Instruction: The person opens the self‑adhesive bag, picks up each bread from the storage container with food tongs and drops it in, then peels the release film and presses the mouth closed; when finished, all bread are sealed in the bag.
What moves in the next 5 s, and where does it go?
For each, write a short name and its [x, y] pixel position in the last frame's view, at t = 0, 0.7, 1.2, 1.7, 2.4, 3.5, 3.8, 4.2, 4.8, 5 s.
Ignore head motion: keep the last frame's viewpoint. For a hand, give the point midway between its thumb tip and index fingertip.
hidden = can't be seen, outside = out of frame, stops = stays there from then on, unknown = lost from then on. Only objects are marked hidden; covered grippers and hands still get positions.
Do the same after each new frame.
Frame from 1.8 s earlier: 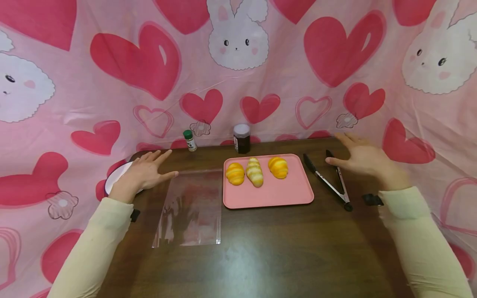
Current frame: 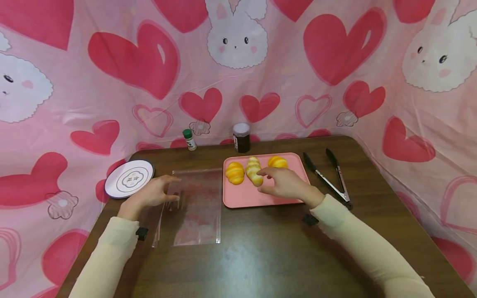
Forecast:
clear plastic self-adhesive bag: [192, 207] [192, 207] [192, 207] [192, 207] [192, 207] [192, 206] [190, 205] [190, 204] [190, 197] [190, 196]
left hand: [177, 190] [176, 194] [177, 195] [176, 196] [175, 202] [174, 201] [173, 198] [170, 193] stops
right hand: [258, 183] [237, 191] [224, 193] [216, 197] [217, 205] [215, 205] [213, 203] [216, 197] stops

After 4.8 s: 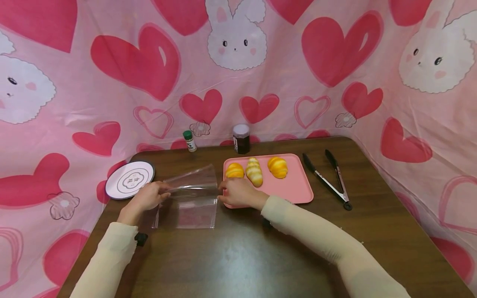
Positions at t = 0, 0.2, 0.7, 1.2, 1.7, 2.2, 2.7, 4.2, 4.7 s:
clear plastic self-adhesive bag: [190, 197] [190, 196] [192, 193] [192, 193] [186, 207] [184, 209] [188, 206] [186, 206] [190, 205]
left hand: [169, 193] [168, 194] [168, 192] [168, 189] [168, 187] [175, 184] [178, 181] [178, 180] [186, 178]
right hand: [218, 196] [218, 195] [219, 194] [221, 193] [225, 187] [228, 186] [225, 185] [215, 187] [216, 185]

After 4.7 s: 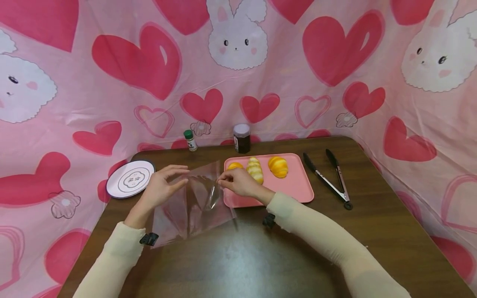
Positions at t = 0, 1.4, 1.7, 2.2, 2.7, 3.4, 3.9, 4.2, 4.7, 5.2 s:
clear plastic self-adhesive bag: [191, 204] [197, 195] [195, 195] [193, 193] stops
left hand: [187, 178] [211, 184] [210, 189] [205, 186] [202, 187] [203, 187] [210, 188] [209, 185] [206, 186] [208, 189]
right hand: [217, 185] [218, 184] [219, 183] [222, 182] [225, 182] stops

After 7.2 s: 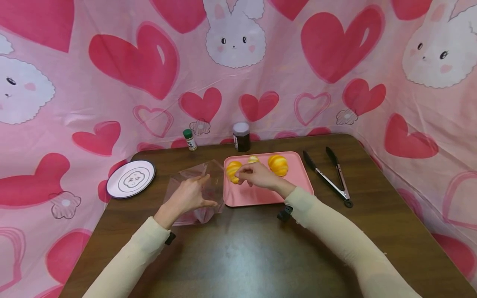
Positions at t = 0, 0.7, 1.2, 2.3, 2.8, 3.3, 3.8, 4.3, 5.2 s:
black-tipped metal food tongs: [332, 177] [332, 177] [332, 177] [332, 175] [334, 169] [332, 165] [308, 163] [287, 165] [265, 170]
right hand: [236, 177] [279, 162] [314, 161] [340, 179] [341, 173] [339, 166] [314, 163] [292, 164] [270, 174]

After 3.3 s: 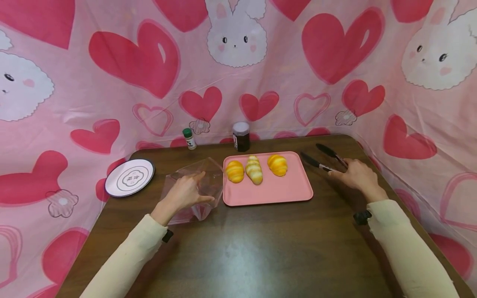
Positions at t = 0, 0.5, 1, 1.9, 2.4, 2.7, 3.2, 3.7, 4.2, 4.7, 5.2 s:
black-tipped metal food tongs: [332, 166] [308, 163] [287, 165] [265, 170] [263, 170] [262, 171] [261, 171] [263, 170] [261, 166] [254, 174] [253, 178]
orange croissant: [235, 171] [235, 171] [235, 171] [235, 171] [235, 171] [235, 171] [235, 171] [235, 169] [227, 162] [218, 174] [217, 181]
right hand: [338, 167] [314, 163] [292, 164] [270, 174] [266, 177] [264, 177] [262, 174] [267, 172] [266, 169] [260, 176] [258, 181]

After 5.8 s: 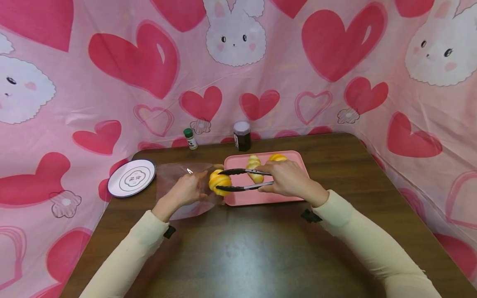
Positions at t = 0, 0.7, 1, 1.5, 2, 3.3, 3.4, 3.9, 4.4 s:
black-tipped metal food tongs: [251, 180] [249, 181] [246, 183] [245, 185] [242, 184] [240, 186] [241, 187] [246, 188] [248, 190]
orange croissant: [220, 182] [218, 183] [216, 184] [217, 187] [215, 185] [213, 187] [215, 188] [218, 189] [214, 190]
right hand: [258, 183] [254, 184] [252, 186] [251, 188] [248, 186] [245, 188] [245, 188] [252, 190] [252, 193]

